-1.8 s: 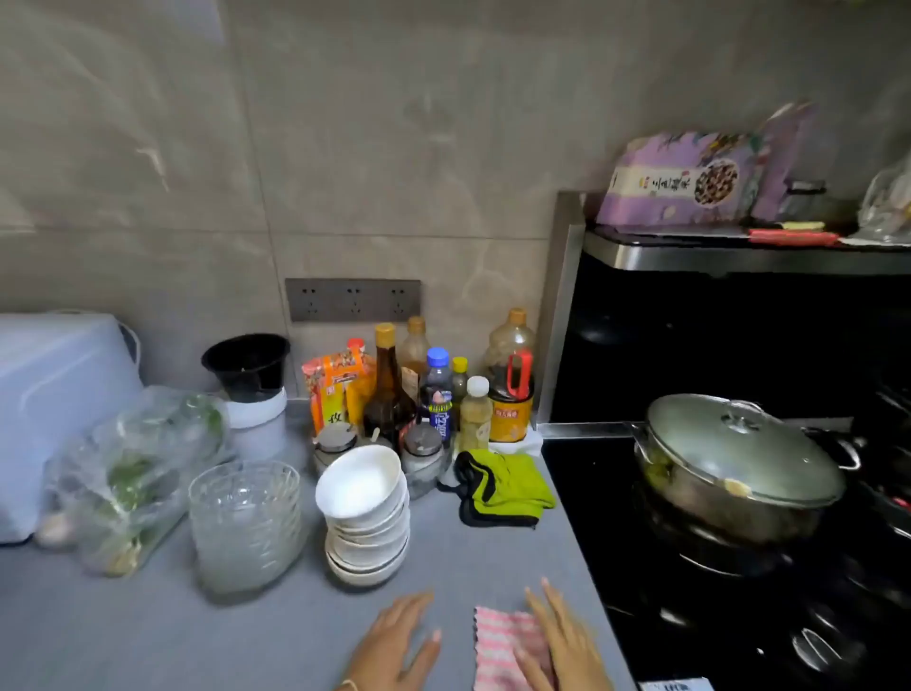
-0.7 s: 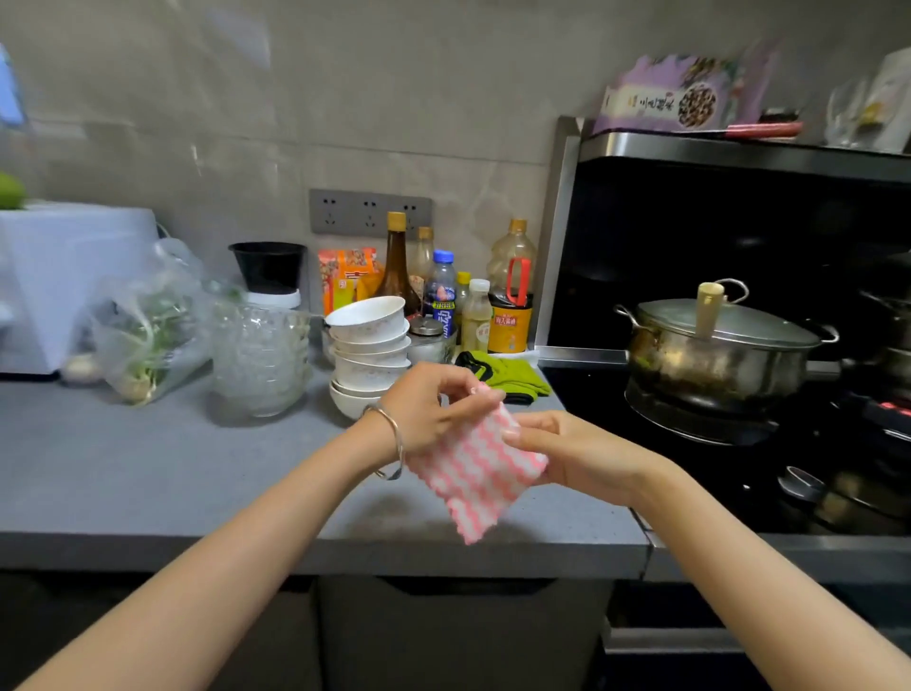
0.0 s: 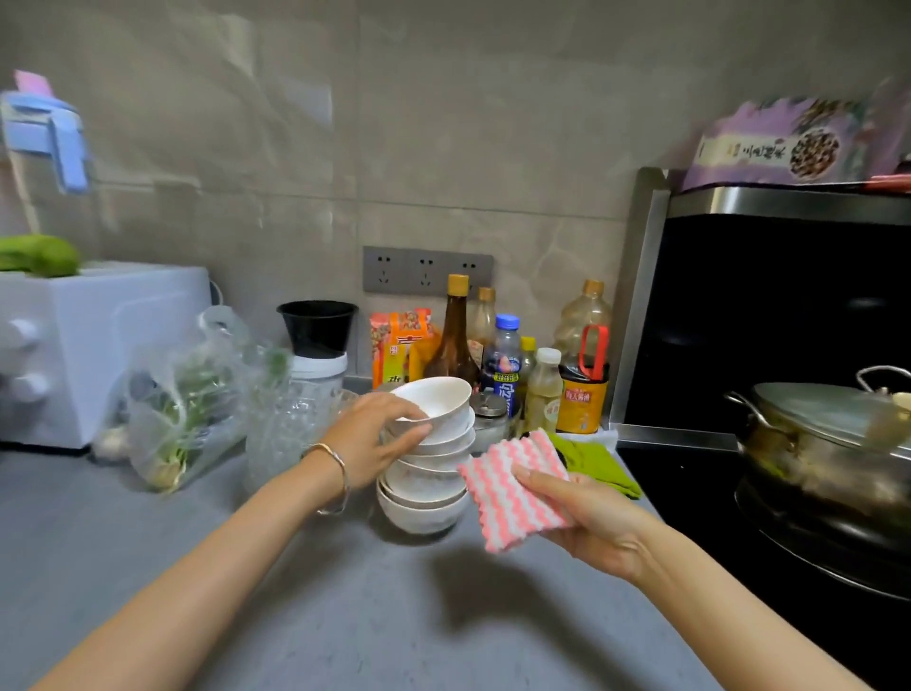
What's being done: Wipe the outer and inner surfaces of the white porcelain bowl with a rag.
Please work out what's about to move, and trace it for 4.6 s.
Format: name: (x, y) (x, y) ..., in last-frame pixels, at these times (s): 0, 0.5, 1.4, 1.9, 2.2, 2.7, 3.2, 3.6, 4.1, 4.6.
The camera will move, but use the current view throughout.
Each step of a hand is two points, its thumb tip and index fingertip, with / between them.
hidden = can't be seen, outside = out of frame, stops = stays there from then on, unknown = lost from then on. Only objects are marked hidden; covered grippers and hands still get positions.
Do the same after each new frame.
pink and white striped rag: (515, 489) (524, 451) (604, 488) (581, 502) (612, 496) (587, 496) (587, 511) (575, 504) (608, 521) (537, 547)
white porcelain bowl: (431, 407) (439, 371) (564, 532) (551, 546) (554, 540) (566, 590) (547, 558) (538, 567) (543, 598) (493, 522)
left hand: (430, 428)/(425, 422) (444, 375)/(438, 387) (529, 450)/(558, 505) (529, 461)/(544, 524) (513, 470)/(541, 526) (581, 469)/(538, 562) (494, 468)/(544, 544) (477, 487)/(532, 518) (523, 469)/(529, 571) (461, 477)/(514, 535)
right hand: (509, 476)/(501, 477) (529, 424)/(517, 433) (594, 461)/(574, 430) (584, 477)/(558, 432) (594, 452)/(553, 450) (579, 463)/(612, 544) (589, 486)/(557, 442) (576, 477)/(533, 455) (557, 478)/(597, 557) (523, 540)/(505, 463)

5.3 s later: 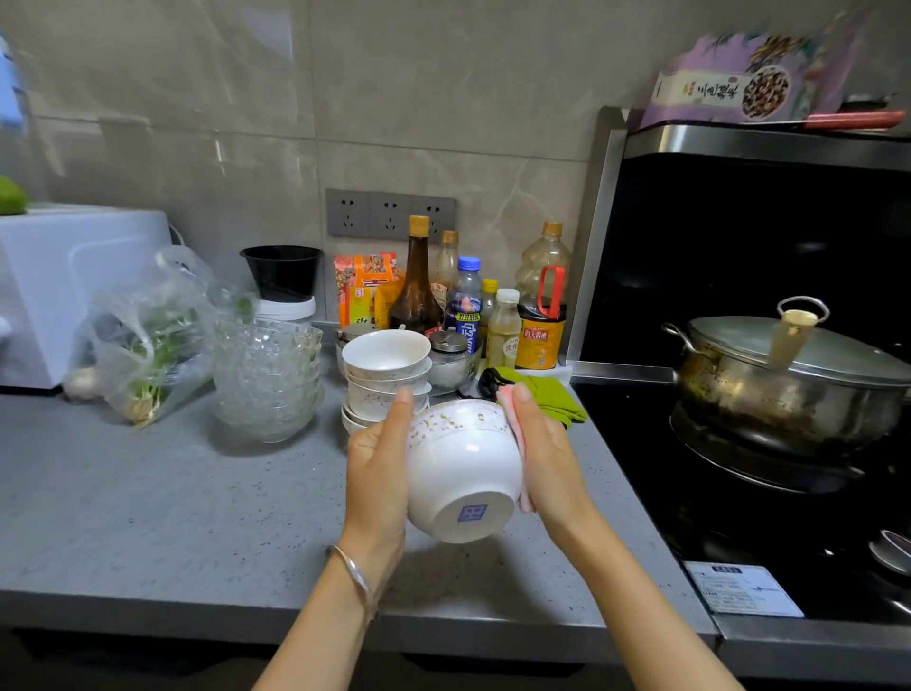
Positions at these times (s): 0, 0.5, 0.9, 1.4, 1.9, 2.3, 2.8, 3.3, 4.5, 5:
pink and white striped rag: (514, 432) (512, 424) (449, 435) (467, 421) (497, 421) (459, 447) (471, 440) (548, 439) (461, 507) (446, 506)
white porcelain bowl: (463, 470) (471, 495) (467, 493) (461, 491) (475, 499) (451, 490) (467, 475) (482, 462) (469, 469) (465, 463)
left hand: (408, 391)/(433, 400) (477, 384)/(441, 456) (416, 387)/(446, 462) (425, 380)/(440, 464) (461, 407)/(440, 469) (419, 394)/(447, 472) (439, 396)/(451, 466) (405, 378)/(470, 406) (428, 450)/(444, 440) (433, 454)/(439, 428)
right hand: (507, 387)/(471, 408) (477, 391)/(506, 452) (452, 427)/(434, 374) (475, 405)/(442, 425) (487, 390)/(514, 466) (464, 435)/(438, 386) (453, 425)/(437, 377) (552, 387)/(524, 435) (447, 560)/(430, 512) (426, 528)/(414, 496)

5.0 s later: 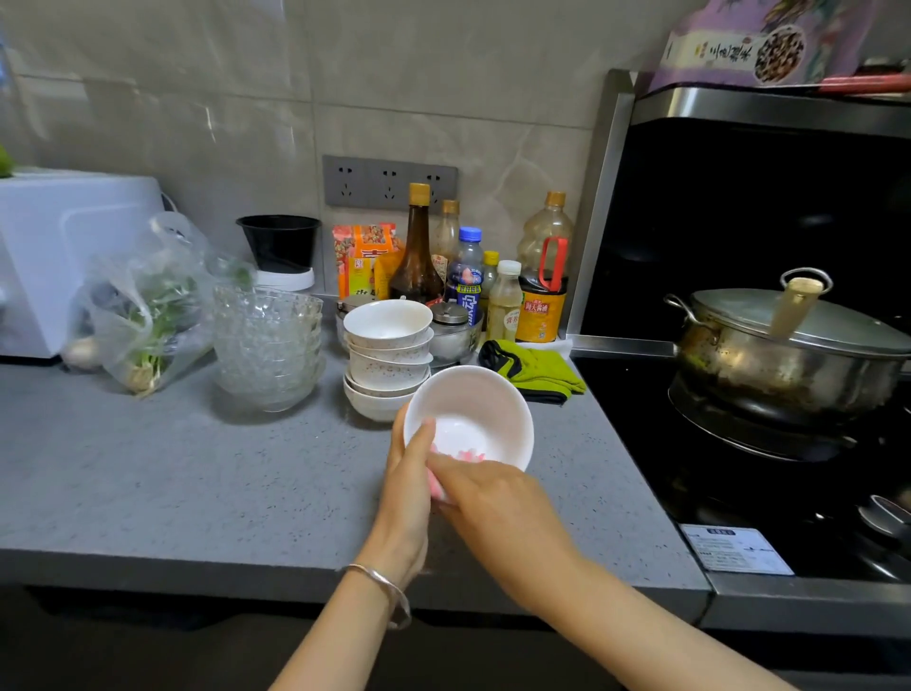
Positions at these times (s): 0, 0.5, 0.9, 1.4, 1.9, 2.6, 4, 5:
pink and white striped rag: (450, 470) (459, 480) (459, 471) (463, 467) (471, 446) (455, 470) (467, 472) (444, 427)
white porcelain bowl: (468, 429) (468, 434) (469, 427) (464, 424) (467, 410) (469, 418) (461, 436) (465, 424)
left hand: (437, 419)/(442, 394) (432, 399)/(448, 383) (431, 400)/(445, 379) (434, 387)/(449, 369) (438, 380)/(448, 357) (435, 388)/(451, 368) (430, 403)/(452, 401) (426, 397)/(450, 391)
right hand: (431, 490)/(418, 461) (455, 496)/(437, 468) (456, 488)/(440, 465) (462, 468)/(450, 458) (472, 462)/(458, 443) (448, 467)/(439, 461) (466, 553)/(447, 487) (414, 517)/(427, 452)

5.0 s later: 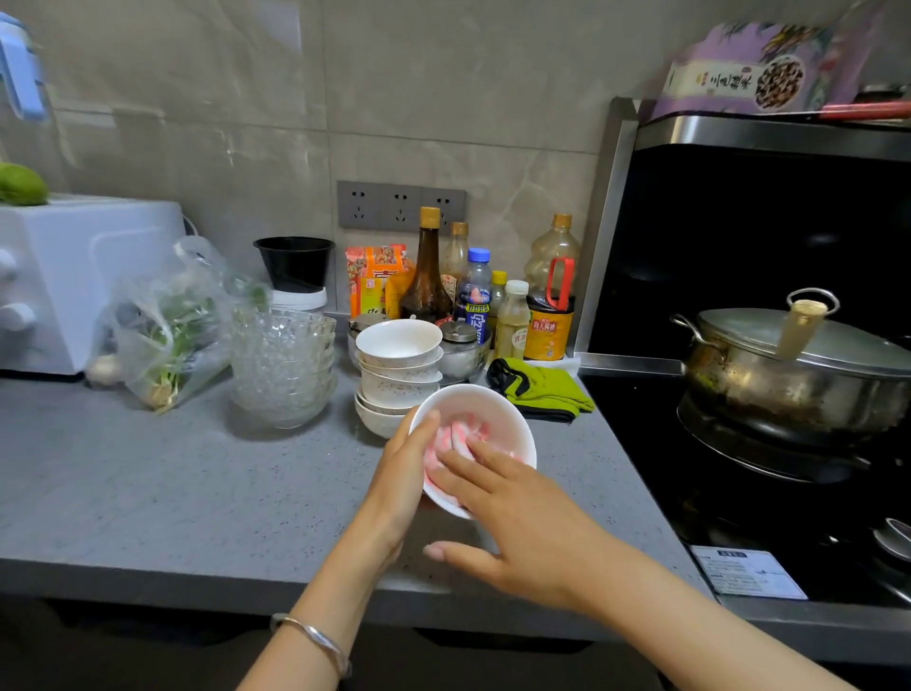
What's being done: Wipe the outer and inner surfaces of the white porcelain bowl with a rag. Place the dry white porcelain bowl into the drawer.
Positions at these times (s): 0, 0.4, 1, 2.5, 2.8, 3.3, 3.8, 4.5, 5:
pink and white striped rag: (454, 446) (454, 460) hidden (468, 390) (467, 390) (523, 430) (545, 486) stops
white porcelain bowl: (474, 443) (473, 447) (466, 451) (432, 431) (443, 438) (436, 433) (504, 457) (644, 581) outside
left hand: (436, 416)/(460, 410) (435, 425)/(458, 414) (433, 383)/(472, 422) (396, 381)/(423, 382) (410, 384)/(439, 383) (392, 393)/(416, 389) (453, 399)/(486, 426) (624, 542)/(630, 537) outside/(616, 685)
right hand: (425, 535)/(437, 470) (461, 554)/(435, 492) (449, 480)/(464, 480) (469, 425)/(455, 372) (466, 431)/(450, 375) (530, 459)/(514, 414) (536, 414)/(505, 438) (689, 629)/(688, 518) outside

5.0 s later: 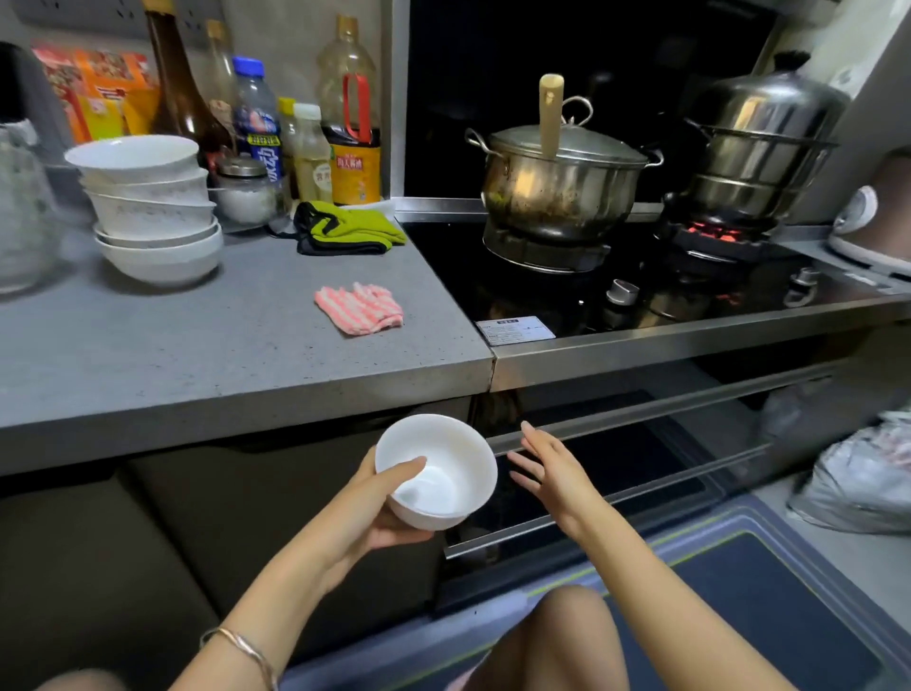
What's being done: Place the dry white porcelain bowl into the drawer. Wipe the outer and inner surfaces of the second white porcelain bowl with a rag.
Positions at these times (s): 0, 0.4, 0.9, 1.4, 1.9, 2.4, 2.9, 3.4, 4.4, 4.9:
white porcelain bowl: (436, 470) (444, 485) (470, 478) (484, 492) (520, 504) (559, 499) (597, 477) (551, 502) (553, 487) (546, 481)
steel-handled dish rack drawer: (662, 435) (659, 438) (692, 457) (696, 476) (700, 511) (675, 476) stops
left hand: (427, 458)/(417, 432) (441, 478)/(431, 452) (469, 472)/(459, 448) (487, 482)/(481, 461) (532, 496)/(516, 473) (561, 475)/(552, 479) (582, 497)/(546, 449) (574, 516)/(537, 462) (585, 501)/(550, 471) (570, 346)/(567, 343)
right hand: (520, 426)/(524, 429) (521, 415)/(510, 425) (538, 471)/(539, 507) (585, 522)/(634, 545) (619, 592)/(649, 601) (587, 550)/(575, 501) (606, 462)/(599, 462) (552, 473)/(550, 480) (591, 453)/(592, 450) (577, 384)/(566, 355)

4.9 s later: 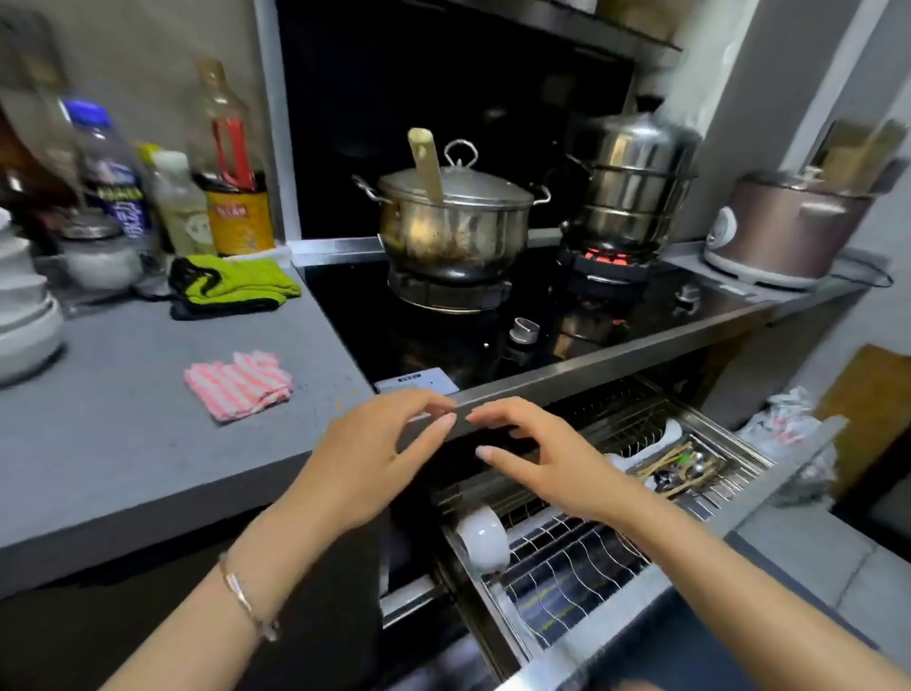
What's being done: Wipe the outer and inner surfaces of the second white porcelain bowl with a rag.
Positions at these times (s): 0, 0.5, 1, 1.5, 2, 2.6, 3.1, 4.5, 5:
pink and white striped rag: (238, 386) (238, 386) (219, 373) (97, 382) (141, 324) (158, 277) (150, 255) (242, 331) (197, 290)
white porcelain bowl: (4, 224) (4, 224) (4, 224) (4, 224) outside outside (124, 301) (163, 358) (165, 364)
left hand: (458, 419)/(461, 409) (169, 399)/(186, 389) (108, 344)/(91, 300) outside outside outside outside/(67, 241) (4, 232)/(64, 322) outside/(49, 339)
right hand: (477, 449)/(465, 417) (220, 412)/(219, 380) (163, 315)/(159, 328) (30, 334)/(22, 323) (38, 308)/(47, 303) (76, 226)/(62, 231) (45, 215)/(60, 191) (158, 242)/(155, 308) (72, 230)/(90, 242)

